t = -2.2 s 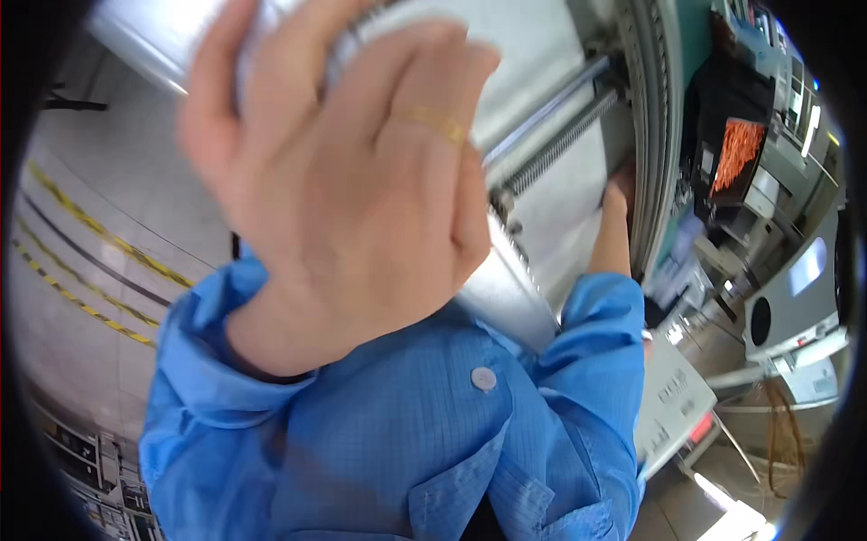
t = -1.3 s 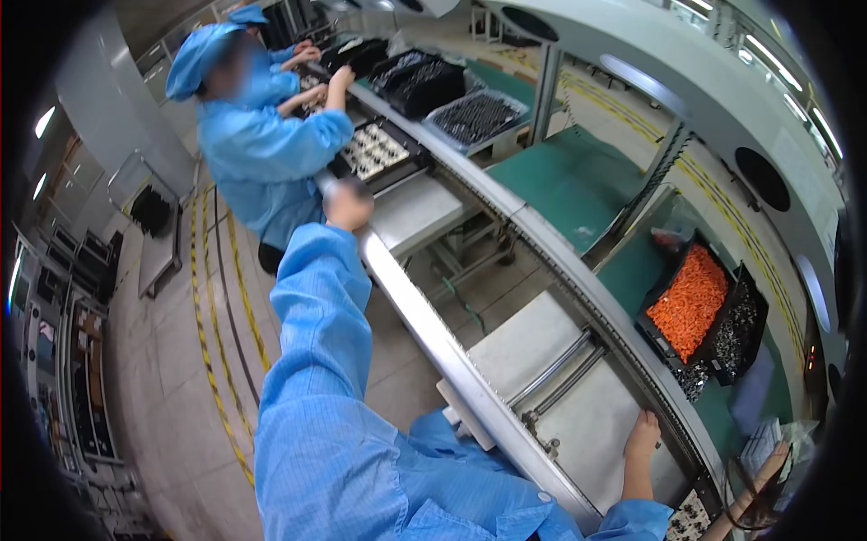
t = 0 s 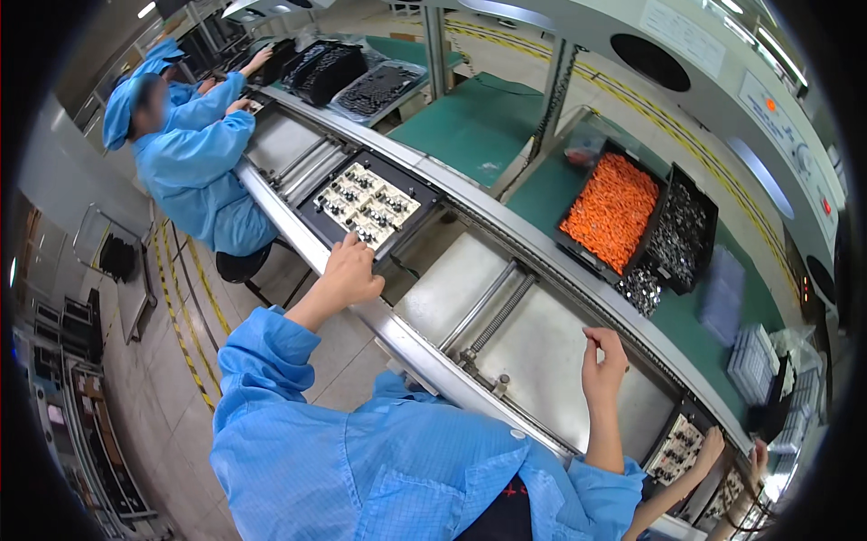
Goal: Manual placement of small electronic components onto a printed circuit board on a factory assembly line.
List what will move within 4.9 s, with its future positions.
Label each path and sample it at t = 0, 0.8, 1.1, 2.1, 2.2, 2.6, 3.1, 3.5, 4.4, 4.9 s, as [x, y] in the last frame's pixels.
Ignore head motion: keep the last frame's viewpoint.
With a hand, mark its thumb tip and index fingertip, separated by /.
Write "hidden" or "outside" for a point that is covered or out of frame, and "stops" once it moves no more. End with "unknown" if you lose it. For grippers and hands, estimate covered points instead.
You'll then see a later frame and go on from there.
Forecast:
black carrier tray with circuit boards: [366, 206] [518, 322] stops
small black and silver component: hidden hidden hidden hidden hidden hidden [572, 346] [593, 351] [573, 321] [568, 322]
left hand: [373, 278]/[364, 268] [545, 351]/[556, 348] [527, 340]/[540, 340] [441, 283]/[442, 283] [460, 286]/[461, 283] [531, 294]/[535, 287] [525, 298]/[526, 293] [527, 297]/[526, 292] [608, 197]/[612, 194] [610, 187]/[611, 182]
right hand: [594, 342]/[589, 333] [549, 354]/[556, 338] [655, 307]/[658, 293] [658, 300]/[662, 300] [660, 305]/[662, 306] [614, 346]/[607, 340] [582, 346]/[573, 339] [601, 352]/[596, 342] [575, 333]/[577, 318] [572, 332]/[575, 321]

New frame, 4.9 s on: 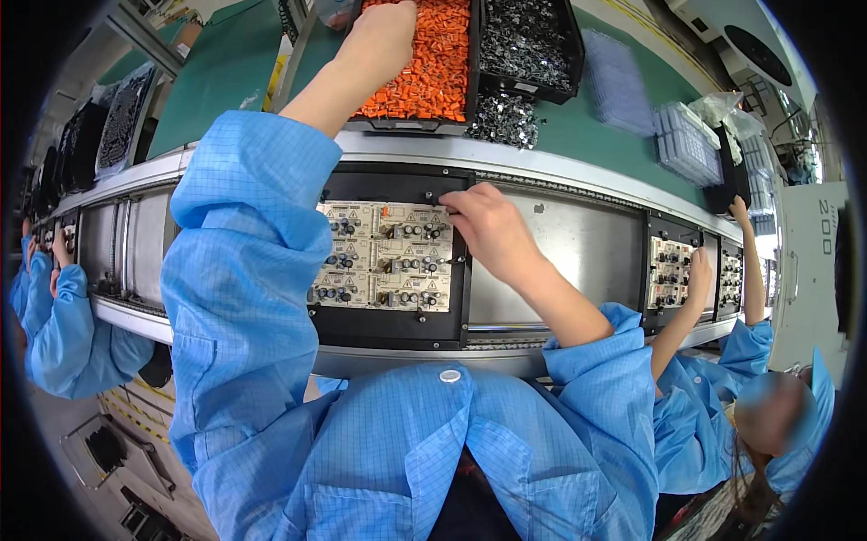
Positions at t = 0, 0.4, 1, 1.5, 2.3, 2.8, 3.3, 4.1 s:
small orange capacitor: hidden [403, 164] [383, 245] [385, 243] stops
small orange capacitor: hidden hidden hidden hidden hidden [383, 108] [365, 261] [387, 274]
small black and silver component: hidden hidden [556, 141] [491, 233] [435, 228] hidden hidden hidden
left hand: [404, 27]/[404, 20] [396, 167]/[400, 161] [377, 255]/[380, 243] [383, 241]/[382, 232] [372, 42]/[374, 40] [379, 89]/[380, 88] [360, 261]/[362, 257] [379, 287]/[383, 275]
right hand: [458, 215]/[451, 201] [554, 122]/[549, 110] [563, 131]/[559, 119] [504, 237]/[490, 221] [462, 250]/[443, 226] [521, 146]/[517, 134] [528, 114]/[525, 103] [546, 220]/[542, 204]

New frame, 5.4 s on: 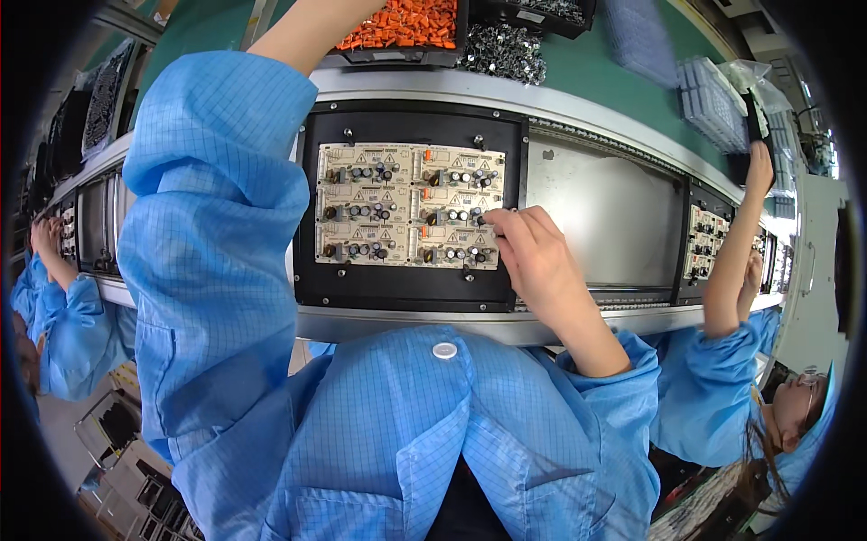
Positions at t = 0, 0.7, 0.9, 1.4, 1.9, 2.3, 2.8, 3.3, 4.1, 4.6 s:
small orange capacitor: hidden hidden [341, 105] [333, 155] stops
small black and silver component: hidden hidden hidden [527, 73] [579, 91] [435, 154] [408, 147] hidden hidden hidden
small black and silver component: hidden hidden hidden hidden hidden hidden hidden hidden [541, 122] [533, 144]
left hand: outside [355, 17]/[356, 12] [338, 107]/[345, 97] [327, 164]/[328, 157] [336, 153]/[336, 142] outside outside outside [327, 201]/[329, 190] [338, 203]/[338, 192]
right hand: [505, 239]/[494, 217] [534, 79]/[531, 62] [541, 77]/[535, 60] [541, 79]/[532, 64] [581, 83]/[569, 69] [452, 162]/[437, 151] [427, 158]/[409, 140] [539, 71]/[536, 54] [548, 128]/[538, 111] [543, 151]/[532, 137]

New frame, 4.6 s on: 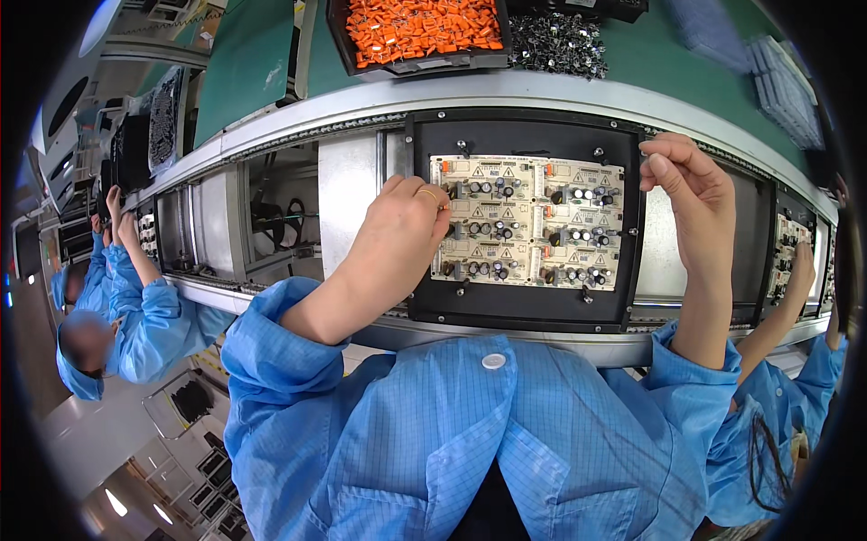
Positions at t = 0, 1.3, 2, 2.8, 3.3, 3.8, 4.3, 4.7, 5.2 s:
black carrier tray with circuit boards: [527, 222] [527, 222] [527, 222] [527, 222] [527, 222] [531, 218] [561, 220] [599, 224] [599, 224]
left hand: [443, 216]/[442, 204] outside [443, 255]/[450, 242] [444, 254]/[445, 235] [394, 252]/[403, 232] [393, 244]/[417, 225] [405, 231]/[438, 219] [364, 196]/[380, 186] [371, 237]/[383, 227]
right hand: [655, 162]/[643, 145] [613, 87]/[605, 63] [617, 62]/[611, 42] [562, 254]/[542, 233] [537, 253]/[512, 225] [572, 232]/[567, 206] [336, 298]/[340, 290] [355, 247]/[363, 241] [368, 252]/[363, 233]

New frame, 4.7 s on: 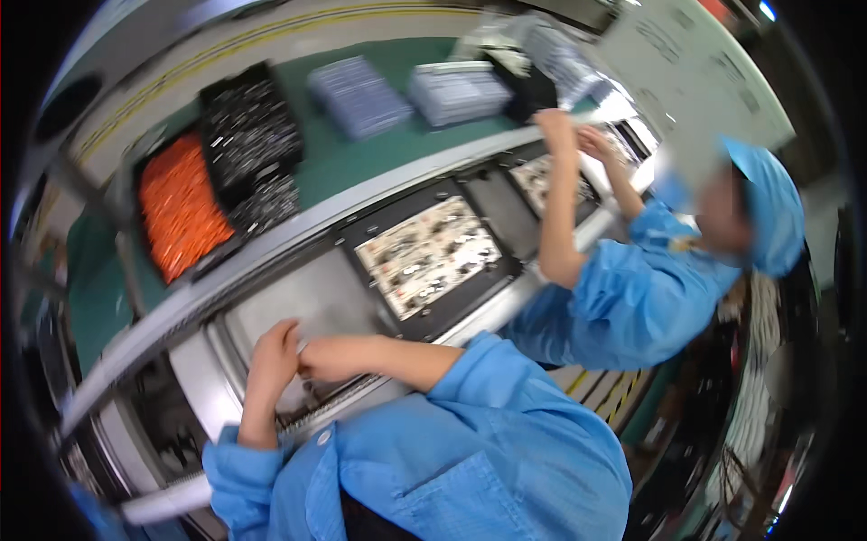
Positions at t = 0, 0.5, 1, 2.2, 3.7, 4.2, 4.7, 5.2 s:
left hand: [292, 334]/[296, 322] [315, 367]/[317, 354] [311, 338]/[298, 327] [230, 279]/[216, 259] [162, 151]/[165, 161] [92, 284]/[92, 289] [147, 501]/[141, 508] [167, 491]/[169, 501]
right hand: [310, 380]/[310, 375] [323, 377]/[305, 370] [331, 355]/[313, 341] [246, 134]/[239, 121] [251, 119]/[251, 122] [290, 94]/[289, 98] [238, 132]/[230, 148] [296, 211]/[284, 231]

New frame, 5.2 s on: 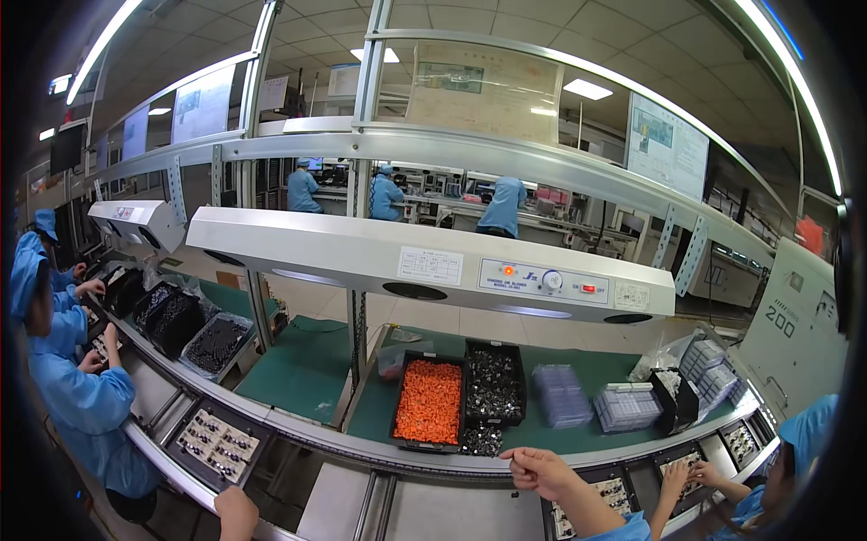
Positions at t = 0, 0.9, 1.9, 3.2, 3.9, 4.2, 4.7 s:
black carrier tray with circuit boards: [217, 444] [363, 498] [378, 495] [378, 507] stops
small orange capacitor: hidden hidden [371, 509] [376, 480] [373, 477] [381, 479] [391, 483]
small black and silver component: hidden hidden [412, 479] [446, 494] [429, 485] hidden hidden
left hand: [248, 502]/[239, 504] outside [354, 507]/[365, 503] [373, 476]/[374, 478] [371, 480]/[369, 477] [379, 482]/[378, 479] [388, 486]/[390, 481]
right hand: [516, 452]/[503, 459] [720, 494]/[705, 496] [420, 476]/[412, 477] [453, 496]/[447, 490] [438, 493]/[430, 482] [451, 476]/[448, 466] [446, 481]/[438, 475]

